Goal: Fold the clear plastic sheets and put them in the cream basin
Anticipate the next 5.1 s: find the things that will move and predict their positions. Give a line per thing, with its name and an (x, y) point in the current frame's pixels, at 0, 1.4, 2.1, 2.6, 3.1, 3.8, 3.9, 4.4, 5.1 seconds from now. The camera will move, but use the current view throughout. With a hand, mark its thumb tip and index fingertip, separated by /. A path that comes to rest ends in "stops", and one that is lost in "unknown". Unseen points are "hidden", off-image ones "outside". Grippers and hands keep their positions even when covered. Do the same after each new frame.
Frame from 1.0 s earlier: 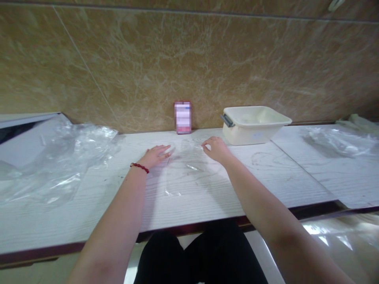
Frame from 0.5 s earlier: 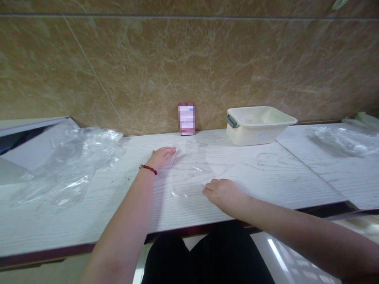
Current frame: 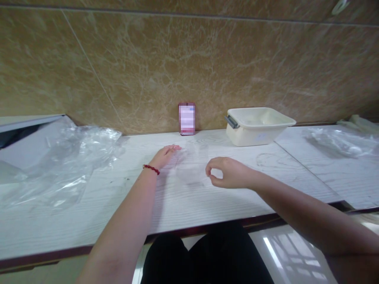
clear plastic sheet: (191, 164) (192, 154) (193, 154) (190, 154) (191, 154) (194, 153) stops
left hand: (176, 147)/(181, 149) (183, 153)/(184, 147) (180, 156)/(180, 154) (171, 151)/(171, 149) (170, 153)/(173, 149) (184, 158)/(184, 152) (184, 158)/(184, 152) (187, 162)/(183, 151) unknown
right hand: (213, 177)/(208, 178) (197, 143)/(196, 143) (197, 144)/(198, 140) (201, 143)/(199, 138) (201, 143)/(199, 139) (201, 144)/(199, 140) (201, 144)/(199, 140) (206, 140)/(205, 137) (209, 133)/(207, 134)

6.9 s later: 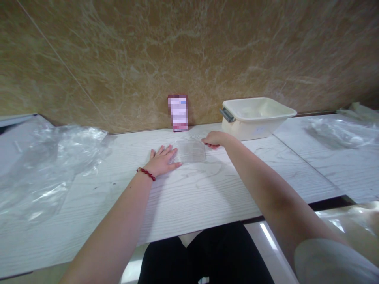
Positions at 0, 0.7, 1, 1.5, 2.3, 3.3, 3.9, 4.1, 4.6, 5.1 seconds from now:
clear plastic sheet: (188, 150) (188, 150) (188, 150) (187, 150) (180, 152) (183, 152) (188, 151) (189, 152) (190, 153) (194, 153)
right hand: (201, 142)/(206, 146) (198, 139)/(201, 140) (197, 140)/(197, 142) (199, 138)/(201, 137) (189, 145)/(193, 136) (189, 144)/(195, 136) (206, 162)/(203, 162) (205, 160)/(203, 163) (202, 158)/(200, 158) (212, 138)/(207, 127)

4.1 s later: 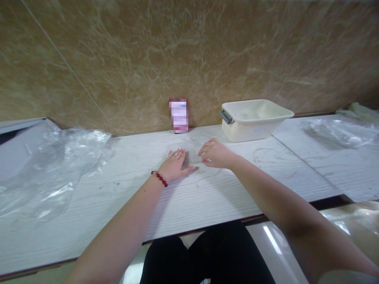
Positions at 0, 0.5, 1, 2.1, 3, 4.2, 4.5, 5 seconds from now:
clear plastic sheet: (189, 153) (190, 154) (194, 154) (181, 157) (186, 153) (179, 145) stops
left hand: (195, 168)/(186, 151) (194, 168)/(187, 151) (181, 149)/(186, 145) (170, 153)/(172, 142) (169, 146)/(174, 149) (172, 149)/(169, 140) stops
right hand: (205, 161)/(203, 163) (202, 158)/(200, 159) (211, 139)/(206, 129) (188, 149)/(183, 145) (194, 144)/(194, 147) (190, 144)/(187, 145) (190, 146)/(188, 149) (189, 149)/(188, 150)

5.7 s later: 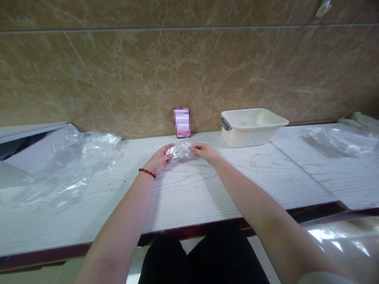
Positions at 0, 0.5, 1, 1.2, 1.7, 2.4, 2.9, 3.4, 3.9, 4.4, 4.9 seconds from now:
clear plastic sheet: (180, 151) (181, 148) (181, 151) (181, 151) (182, 152) (184, 153) (185, 153) (185, 151) (184, 152) (183, 148) (183, 144)
left hand: (174, 156)/(174, 145) (173, 155)/(173, 143) (174, 157)/(174, 144) (175, 158)/(176, 145) (174, 159)/(175, 144) (176, 160)/(177, 146) (177, 161)/(178, 146) (177, 160)/(179, 150) (178, 158)/(178, 150) (177, 155)/(173, 142) (178, 152)/(170, 137)
right hand: (191, 149)/(189, 150) (192, 149)/(189, 144) (192, 145)/(189, 151) (190, 151)/(189, 154) (189, 151)/(187, 152) (189, 154)/(190, 156) (191, 150)/(192, 149) (195, 148)/(192, 138) (192, 145)/(189, 145) (192, 149)/(191, 139) (191, 145)/(191, 146)

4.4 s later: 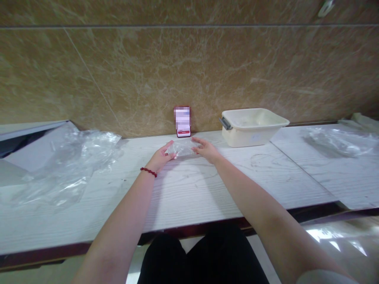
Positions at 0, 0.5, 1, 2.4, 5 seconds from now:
left hand: (177, 154)/(173, 141) (178, 152)/(171, 137) (174, 152)/(172, 136) (184, 155)/(184, 146) (181, 152)/(176, 141)
right hand: (192, 148)/(192, 138) (192, 144)/(191, 145) (197, 142)/(196, 145) (191, 148)/(191, 151) unknown

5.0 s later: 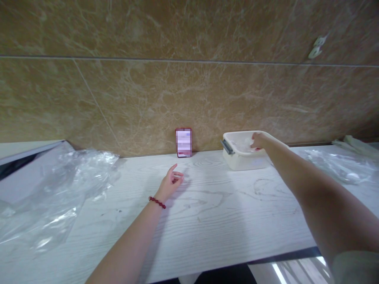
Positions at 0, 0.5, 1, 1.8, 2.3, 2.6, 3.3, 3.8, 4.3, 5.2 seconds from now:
left hand: (183, 178)/(177, 165) (182, 178)/(179, 167) (182, 179)/(180, 169) (182, 179)/(182, 171) (182, 179)/(182, 171) (182, 179)/(183, 172) (182, 180)/(185, 173) (177, 177)/(179, 171) (144, 174)/(144, 167) (65, 198)/(67, 193)

